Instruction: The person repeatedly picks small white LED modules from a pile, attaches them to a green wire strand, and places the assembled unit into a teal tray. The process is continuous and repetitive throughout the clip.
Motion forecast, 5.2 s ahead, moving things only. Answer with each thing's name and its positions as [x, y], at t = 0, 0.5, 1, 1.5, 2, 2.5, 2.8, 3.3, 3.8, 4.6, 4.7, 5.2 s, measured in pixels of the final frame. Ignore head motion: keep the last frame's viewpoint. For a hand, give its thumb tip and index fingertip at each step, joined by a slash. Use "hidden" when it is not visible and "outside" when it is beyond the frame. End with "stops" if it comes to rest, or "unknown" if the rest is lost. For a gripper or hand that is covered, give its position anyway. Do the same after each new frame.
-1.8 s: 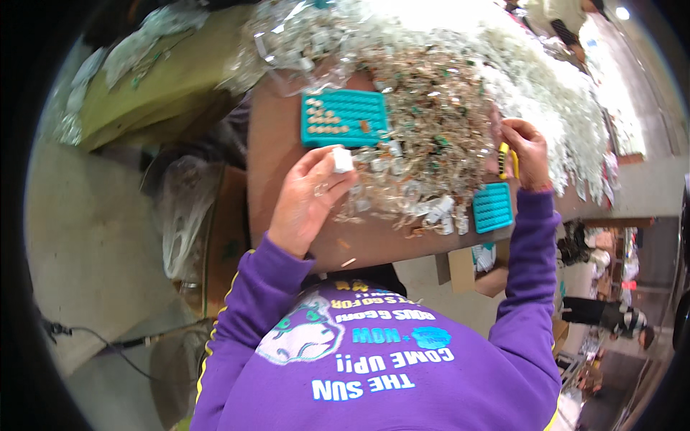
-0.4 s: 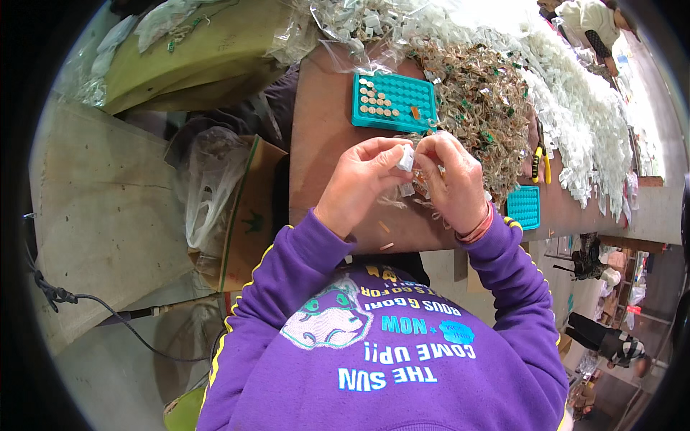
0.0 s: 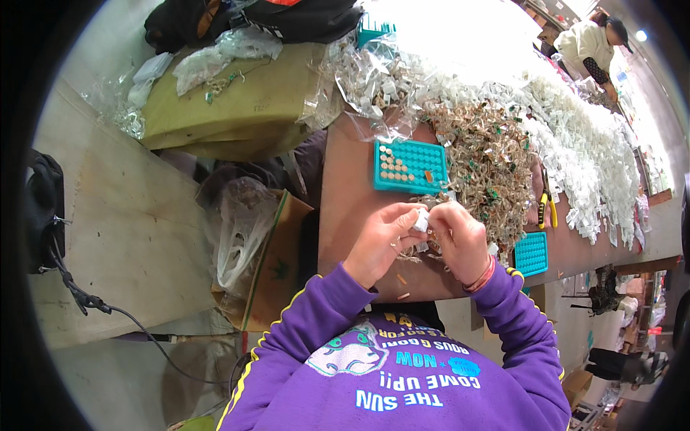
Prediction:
small green and orange circuit board with wire: [428, 177] [428, 177] [435, 188] [443, 202] [443, 221] [446, 271] [449, 273] [452, 268] [441, 254] [435, 234] [434, 238] hidden
small white plastic LED module: hidden hidden hidden hidden hidden hidden hidden hidden [404, 203] [431, 224] [433, 228] [443, 243]
left hand: [412, 211]/[424, 208] [442, 150]/[453, 119] [422, 176]/[424, 171] [442, 208]/[449, 197] [445, 235]/[447, 222] [411, 246]/[410, 233] [404, 206]/[392, 203] [391, 193]/[395, 193] [406, 185]/[406, 190] [429, 241]/[427, 229] [430, 245]/[427, 233] [438, 263]/[434, 253]
right hand: [434, 221]/[434, 218] [469, 234]/[472, 223] [482, 240]/[483, 236] [473, 212]/[464, 203] [482, 241]/[493, 222] [447, 280]/[451, 273] [451, 281]/[454, 275] [455, 278]/[456, 271] [447, 259]/[445, 252] [445, 243]/[436, 244] [442, 248]/[436, 249] [446, 258]/[441, 258]

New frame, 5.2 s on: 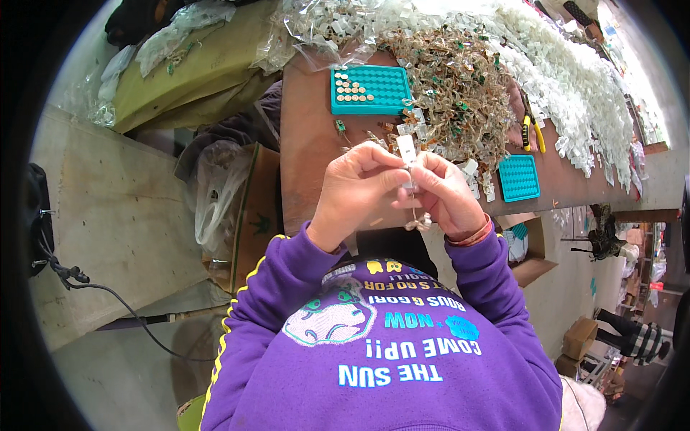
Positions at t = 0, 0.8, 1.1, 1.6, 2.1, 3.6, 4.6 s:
small white plastic LED module: [408, 155] [381, 148] [376, 135] [337, 103] [335, 105] [355, 102] [352, 102]
left hand: [404, 176]/[399, 165] [382, 156]/[373, 154] [361, 134]/[365, 136] [325, 106]/[330, 104] [323, 107]/[330, 106] [346, 108]/[350, 105] [339, 105]/[345, 103]
right hand: [414, 171]/[410, 174] [399, 178]/[398, 178] [395, 164]/[389, 159] [372, 96]/[376, 91] [378, 99]/[379, 92] [367, 107]/[356, 95] [369, 93]/[369, 88]

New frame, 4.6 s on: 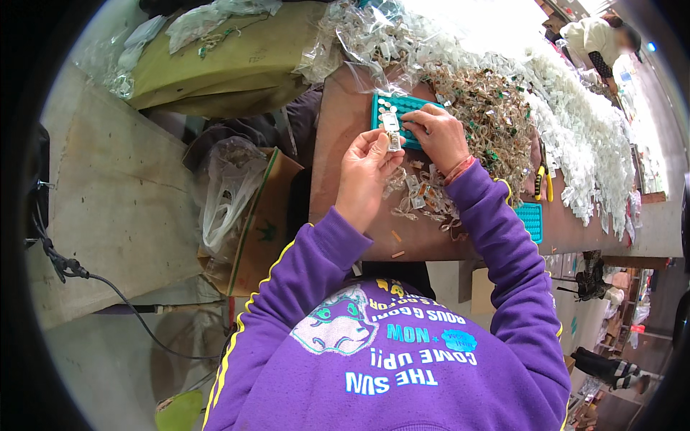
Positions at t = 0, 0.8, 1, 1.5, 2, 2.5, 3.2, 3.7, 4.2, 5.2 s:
small white plastic LED module: [392, 133] [405, 144] [398, 134] [414, 148] [403, 158] [396, 153] [394, 150] [397, 152] [412, 156] [423, 165]
left hand: [380, 134]/[385, 131] [393, 144]/[396, 142] [384, 139]/[391, 137] [397, 144]/[411, 143] [389, 144]/[407, 140] [379, 145]/[390, 136] [381, 147]/[388, 136] [385, 149]/[391, 138] [400, 149]/[411, 141] [416, 155]/[421, 151]
right hand: [407, 124]/[407, 119] [410, 152]/[411, 145] [410, 154]/[405, 141] [415, 140]/[414, 130] [405, 165]/[405, 144] [405, 162]/[404, 142] [529, 158]/[530, 150] [537, 157]/[536, 157] [510, 154]/[508, 148] [436, 164]/[434, 151]

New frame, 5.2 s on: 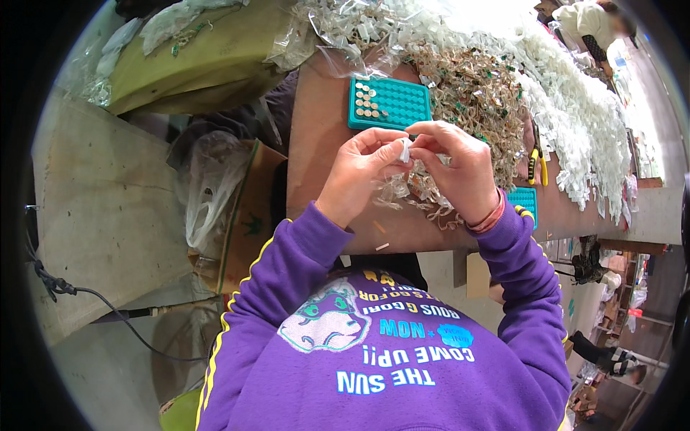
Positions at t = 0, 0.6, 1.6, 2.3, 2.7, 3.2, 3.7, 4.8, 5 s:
small green and orange circuit board with wire: hidden hidden [360, 143] [354, 142] [407, 159] [411, 160] [405, 168] [450, 166] [471, 164]
left hand: [396, 141]/[403, 136] [389, 138]/[401, 135] [417, 59]/[413, 26] [348, 144]/[353, 137] [392, 165]/[396, 150] [390, 159]/[395, 149] [388, 166]/[389, 155] [402, 140]/[407, 128] [415, 135]/[422, 130]
right hand: [418, 150]/[415, 136] [415, 150]/[418, 147] [464, 168]/[466, 154] [426, 176]/[427, 167] [408, 170]/[404, 144] [406, 171]/[407, 152] [400, 171]/[402, 161] [442, 168]/[445, 165] [461, 166]/[461, 165]

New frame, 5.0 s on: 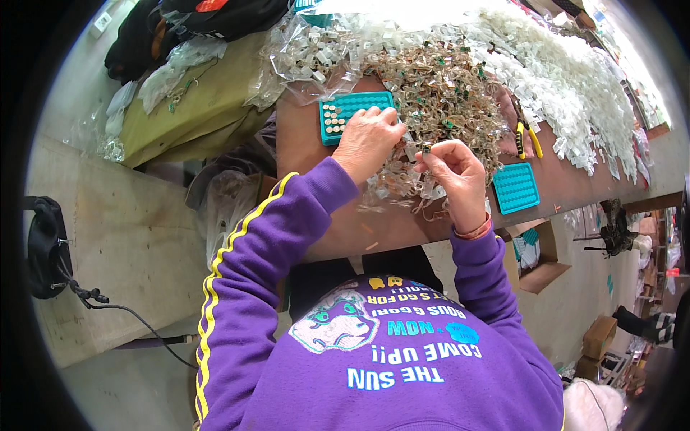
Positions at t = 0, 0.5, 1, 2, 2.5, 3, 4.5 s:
small green and orange circuit board with wire: [426, 150] [428, 147] [432, 151] [403, 149] [394, 158] [395, 192] hidden
small white plastic LED module: hidden hidden hidden [405, 166] [386, 148] [411, 180] [388, 163]
left hand: [389, 138]/[394, 132] [383, 148]/[381, 146] [387, 150]/[388, 144] [392, 164]/[394, 162] [383, 167]/[379, 155] [396, 198]/[394, 184] [384, 174]/[376, 170]
right hand: [428, 155]/[429, 154] [431, 153]/[431, 152] [433, 155]/[434, 152] [412, 154]/[406, 151] [410, 161]/[402, 161] [404, 199]/[406, 190] [401, 186]/[401, 184]

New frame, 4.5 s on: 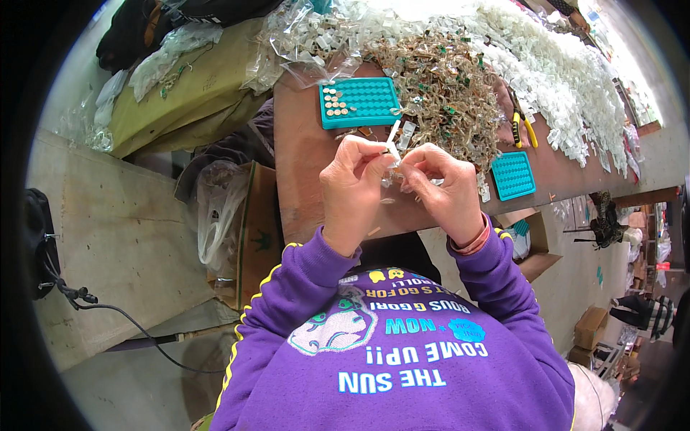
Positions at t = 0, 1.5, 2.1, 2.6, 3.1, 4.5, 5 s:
small white plastic LED module: [394, 145] [354, 114] [347, 107] [358, 109] [394, 143] [334, 149] [329, 145]
tangled pile of wired circuit boards: [442, 97] [424, 94] [426, 90] [443, 103] stops
left hand: [389, 156]/[382, 152] [341, 119]/[347, 112] [334, 114]/[339, 109] [344, 116]/[351, 112] [392, 151]/[387, 147] [322, 156]/[326, 151] [315, 155]/[322, 148]
right hand: [406, 169]/[406, 167] [470, 83]/[454, 59] [454, 51]/[441, 43] [506, 88]/[505, 65] [425, 196]/[461, 155] [489, 112]/[488, 104] [503, 105]/[499, 100]

